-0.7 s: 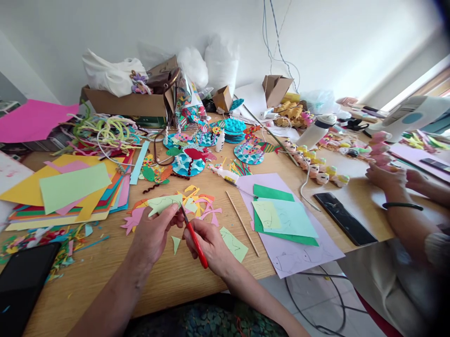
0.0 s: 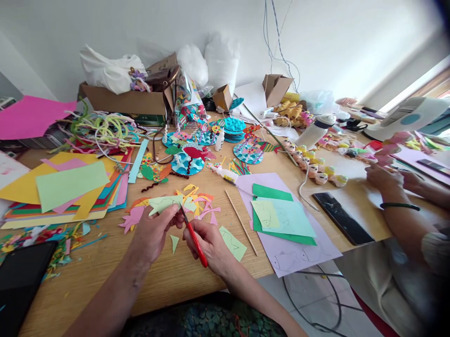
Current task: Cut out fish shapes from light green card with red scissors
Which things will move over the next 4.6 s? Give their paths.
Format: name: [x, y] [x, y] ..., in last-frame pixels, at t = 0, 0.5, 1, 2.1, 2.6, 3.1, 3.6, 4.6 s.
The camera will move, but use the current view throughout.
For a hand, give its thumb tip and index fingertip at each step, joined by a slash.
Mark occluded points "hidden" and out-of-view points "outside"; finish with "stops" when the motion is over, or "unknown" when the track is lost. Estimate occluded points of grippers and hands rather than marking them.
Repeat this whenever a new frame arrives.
red-handled scissors: [193, 236] [193, 237] [195, 238] [197, 238] [197, 240] [197, 242] stops
light green card fish: [165, 203] [165, 203] [168, 206] [169, 206] [168, 207] [167, 207] [169, 208] [171, 212]
left hand: [181, 207]/[181, 209] [181, 208]/[180, 210] [183, 210]/[183, 214] [184, 210]/[184, 213] [184, 213]/[185, 215] [183, 216]/[185, 217] [182, 213]/[182, 214] [184, 218]/[186, 218]
right hand: [183, 230]/[191, 245] [181, 231]/[194, 246] [183, 235]/[192, 246] [183, 234]/[195, 247] [183, 237]/[196, 250] [184, 238]/[197, 251] [184, 240]/[197, 251] [186, 239]/[201, 252]

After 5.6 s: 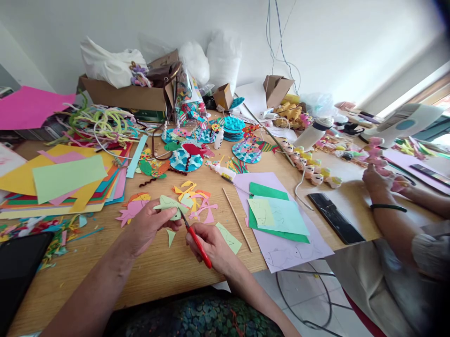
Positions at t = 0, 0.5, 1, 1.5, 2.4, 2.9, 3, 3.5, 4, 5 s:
light green card fish: [169, 206] [169, 206] [171, 205] [174, 208] [177, 208] [179, 209] [179, 209] [178, 209] [175, 210] [175, 213]
left hand: [181, 211]/[181, 213] [181, 210]/[181, 213] [179, 209]/[179, 214] [184, 210]/[185, 215] [185, 209]/[186, 214] [188, 211]/[188, 216] [188, 211]/[188, 216] [187, 211]/[186, 217] [184, 213]/[184, 219] [184, 216]/[182, 222]

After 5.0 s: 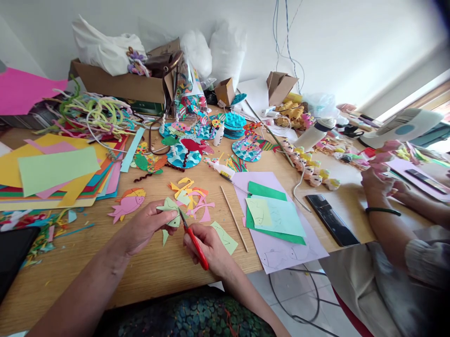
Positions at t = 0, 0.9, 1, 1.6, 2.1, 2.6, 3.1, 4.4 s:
light green card fish: [170, 212] [169, 214] [169, 214] [169, 214] [169, 214] [169, 214] [176, 200] [176, 202]
left hand: [180, 215]/[177, 221] [179, 218]/[175, 223] [180, 218]/[175, 223] [179, 218]/[172, 224] [180, 217]/[174, 225] [178, 218]/[175, 227] [182, 208]/[179, 211] [177, 208]/[168, 214]

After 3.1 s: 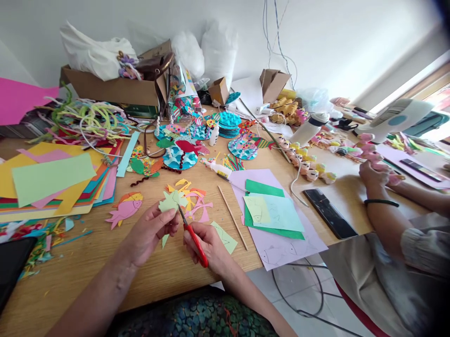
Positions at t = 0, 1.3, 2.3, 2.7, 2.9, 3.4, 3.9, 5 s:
light green card fish: [172, 202] [172, 204] [173, 206] [175, 205] [175, 205] [175, 204] [178, 207] [181, 210]
left hand: [179, 210]/[176, 213] [174, 210]/[164, 217] [174, 214]/[169, 221] [177, 214]/[172, 220] [175, 210]/[172, 216] [180, 210]/[178, 209] [184, 209]/[182, 216] [190, 210]/[187, 216]
right hand: [180, 233]/[192, 247] [182, 238]/[195, 251] [180, 242]/[194, 253] [182, 240]/[195, 252] [184, 239]/[197, 251] [184, 232]/[191, 247] [188, 231]/[189, 247] [188, 229]/[191, 245]

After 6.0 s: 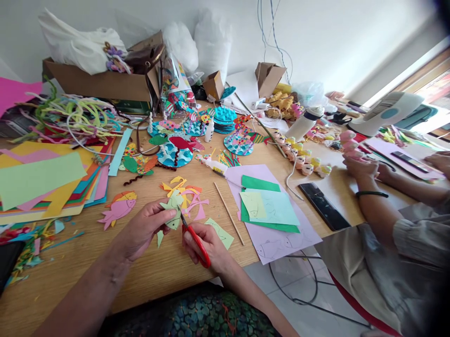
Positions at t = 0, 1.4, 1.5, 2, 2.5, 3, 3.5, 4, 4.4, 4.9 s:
red-handled scissors: [194, 238] [193, 239] [193, 239] [193, 240] [193, 212] [186, 203] [184, 205] stops
light green card fish: [173, 209] [169, 214] [169, 214] [168, 215] [173, 180] [163, 163] [163, 164] [162, 167] [162, 169] [166, 173]
left hand: [180, 212]/[173, 222] [178, 216]/[176, 221] [178, 216]/[176, 221] [176, 218]/[174, 220] [173, 178]/[172, 184] [169, 167]/[163, 171] [168, 171]/[159, 181] [169, 174]/[159, 182] [168, 171]/[158, 183] [172, 173]/[165, 181]
right hand: [180, 233]/[193, 248] [181, 238]/[195, 249] [183, 237]/[195, 250] [182, 239]/[199, 248] [179, 204]/[190, 221] [170, 196]/[183, 212] [170, 195]/[184, 217] [170, 201]/[183, 217] [169, 203]/[183, 220] [169, 200]/[178, 218]

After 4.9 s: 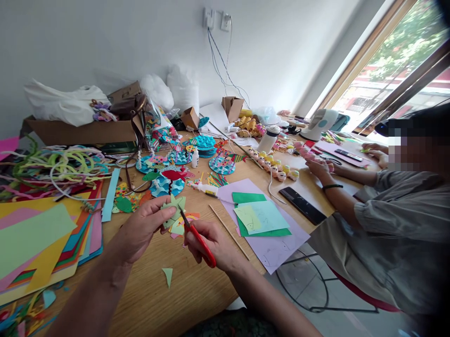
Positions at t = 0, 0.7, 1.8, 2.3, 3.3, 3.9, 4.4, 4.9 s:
red-handled scissors: [196, 237] [198, 239] [199, 239] [201, 240] [202, 239] [203, 240] stops
light green card fish: [174, 210] [177, 211] [178, 213] [181, 214] [184, 214] [184, 216] stops
left hand: [180, 209]/[175, 217] [183, 209]/[178, 219] [185, 212]/[181, 219] [187, 213]/[183, 222] [190, 211]/[187, 221] stops
right hand: [182, 233]/[190, 248] [182, 233]/[190, 248] [186, 233]/[197, 248] [186, 235]/[196, 249] [188, 235]/[195, 247] [189, 234]/[197, 248] stops

